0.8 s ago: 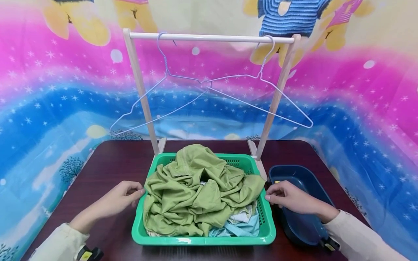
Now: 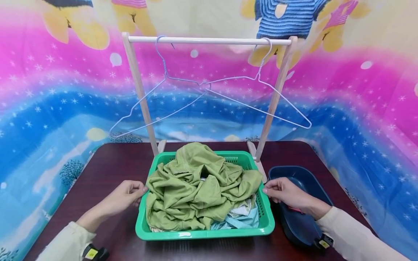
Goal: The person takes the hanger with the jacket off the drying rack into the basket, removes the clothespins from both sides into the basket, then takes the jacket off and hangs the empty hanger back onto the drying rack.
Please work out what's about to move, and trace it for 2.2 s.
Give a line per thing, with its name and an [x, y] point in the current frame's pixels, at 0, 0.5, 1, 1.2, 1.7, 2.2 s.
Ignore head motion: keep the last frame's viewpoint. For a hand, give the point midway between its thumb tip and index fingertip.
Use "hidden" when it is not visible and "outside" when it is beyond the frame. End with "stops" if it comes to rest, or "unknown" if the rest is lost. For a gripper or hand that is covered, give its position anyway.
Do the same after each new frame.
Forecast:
left hand: [146, 196] [149, 191] [148, 188] [147, 188] stops
right hand: [267, 195] [266, 189] [285, 176] [304, 173] [320, 183] [313, 183]

